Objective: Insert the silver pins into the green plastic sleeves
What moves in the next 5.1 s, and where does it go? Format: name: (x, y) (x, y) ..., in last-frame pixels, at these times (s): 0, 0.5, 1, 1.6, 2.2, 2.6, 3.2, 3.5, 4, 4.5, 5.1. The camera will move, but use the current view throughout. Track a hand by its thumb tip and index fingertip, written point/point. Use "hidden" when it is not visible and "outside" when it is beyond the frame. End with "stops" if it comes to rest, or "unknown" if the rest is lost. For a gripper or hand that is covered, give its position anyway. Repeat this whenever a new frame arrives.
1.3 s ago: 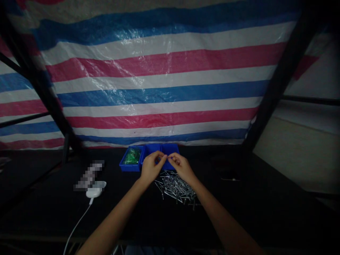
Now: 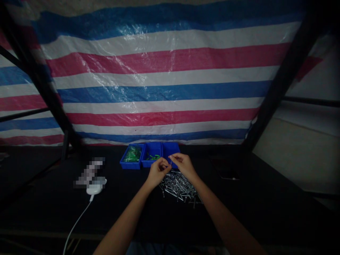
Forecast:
silver pin: (171, 162) (171, 161) (163, 159) (164, 160) (171, 154) (172, 157) (176, 157) (175, 156) (176, 158) (164, 169) hidden
left hand: (173, 167)/(168, 166) (172, 166)/(165, 166) (162, 157)/(160, 157) (164, 157)/(162, 156) (72, 192)/(70, 189) (70, 193)/(72, 190) unknown
right hand: (170, 157)/(169, 159) (171, 156)/(168, 157) (166, 165)/(165, 162) (163, 167)/(164, 165) (171, 158)/(171, 158) (175, 158)/(173, 158) (181, 156)/(178, 155) (180, 157)/(177, 157) (177, 158)/(177, 159) (168, 167)/(167, 167) (166, 178)/(164, 177)

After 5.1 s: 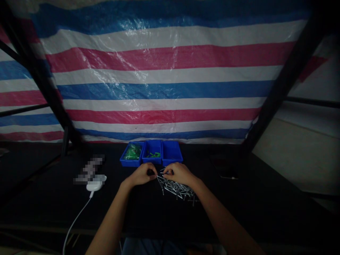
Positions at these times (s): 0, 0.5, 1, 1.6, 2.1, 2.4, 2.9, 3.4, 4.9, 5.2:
silver pin: (161, 176) (165, 160) (167, 157) (167, 159) (167, 153) (169, 154) (172, 158) (171, 157) (177, 150) (178, 154)
left hand: (156, 177)/(158, 177) (165, 158)/(166, 157) (164, 153)/(166, 154) (167, 156)/(167, 157) (162, 153)/(162, 152) (166, 157)/(166, 155) (173, 164)/(171, 162) (171, 161)/(170, 159) (92, 175)/(86, 166) (95, 174)/(91, 163)
right hand: (165, 176)/(164, 175) (164, 166)/(165, 168) (166, 162)/(168, 165) (168, 161)/(169, 162) (175, 154)/(173, 154) (173, 154)/(172, 156) (173, 153)/(173, 155) (174, 152)/(172, 155) (180, 154)/(178, 153) (180, 155)/(178, 154)

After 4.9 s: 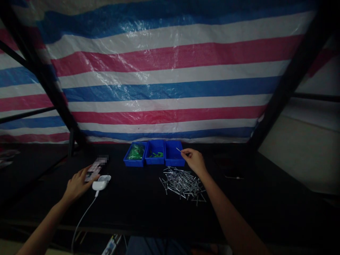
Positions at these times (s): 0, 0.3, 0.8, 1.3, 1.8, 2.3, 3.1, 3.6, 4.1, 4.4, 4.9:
silver pin: hidden hidden hidden hidden hidden hidden (171, 171) (174, 157) (177, 154) (176, 154) (172, 153)
left hand: (97, 175)/(91, 166) (100, 174)/(96, 164) (99, 175)/(94, 165) (95, 180)/(92, 171) (96, 180)/(97, 169) (95, 180)/(91, 172) (103, 158)/(98, 152) (169, 149)/(168, 147) (177, 160)/(178, 158) (177, 160)/(177, 159) (170, 154)/(170, 152)
right hand: (183, 153)/(181, 153) (182, 155)/(180, 154) (176, 161)/(174, 160) (172, 178)/(171, 173) (172, 178)/(173, 174) (173, 175)/(173, 174) (175, 174)/(173, 174) (173, 158)/(174, 159) (178, 151)/(177, 152) (178, 151)/(177, 152) (177, 154)/(177, 153)

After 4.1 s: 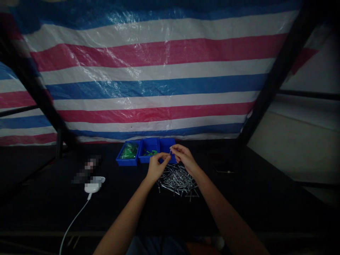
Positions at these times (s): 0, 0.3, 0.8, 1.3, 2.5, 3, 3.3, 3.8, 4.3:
left hand: (171, 157)/(171, 156) (170, 158)/(171, 157) (163, 152)/(163, 150) (162, 152)/(163, 150) (175, 161)/(175, 161) (175, 161)/(174, 162) (172, 158)/(171, 160) (170, 158)/(170, 159) (163, 152)/(163, 153)

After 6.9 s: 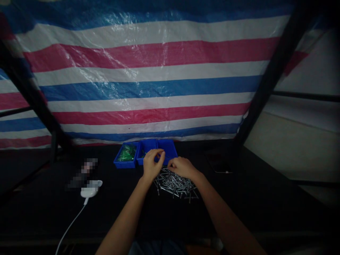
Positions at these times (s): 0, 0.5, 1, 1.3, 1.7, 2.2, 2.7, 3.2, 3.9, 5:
silver pin: (168, 168) (165, 157) (164, 154) (164, 156) (163, 159) (165, 157) (169, 155) (169, 153) (167, 152) (165, 152)
left hand: (165, 153)/(167, 152) (164, 157)/(165, 156) (162, 155)/(162, 154) (163, 155)/(163, 153) (164, 155)/(164, 153) (165, 155)/(165, 156) (170, 159)/(168, 157) (169, 160)/(166, 159) (164, 155)/(161, 154) (160, 154)/(160, 152)
right hand: (171, 167)/(170, 169) (168, 158)/(167, 158) (170, 156)/(168, 156) (169, 159)/(167, 160) (164, 163)/(164, 164) (165, 160)/(166, 162) (170, 155)/(168, 152) (170, 152)/(168, 149) (172, 151)/(170, 150) (170, 153)/(170, 154)

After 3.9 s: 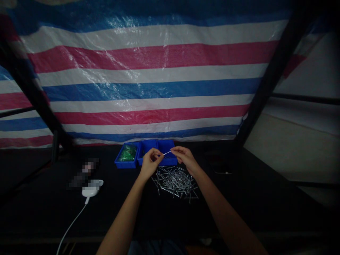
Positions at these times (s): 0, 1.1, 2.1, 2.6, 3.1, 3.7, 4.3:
silver pin: hidden hidden hidden hidden (166, 163) (167, 155) (167, 154)
left hand: (164, 156)/(161, 155) (161, 154)/(160, 152) (158, 153)/(157, 151) (158, 153)/(158, 151) (161, 155)/(162, 154) (165, 159)/(167, 158) (168, 159)/(168, 159)
right hand: (172, 151)/(171, 151) (171, 154)/(170, 154) (169, 163)/(168, 163) (174, 168)/(171, 167) (171, 165)/(169, 165) (170, 155)/(167, 152) (170, 152)/(167, 151)

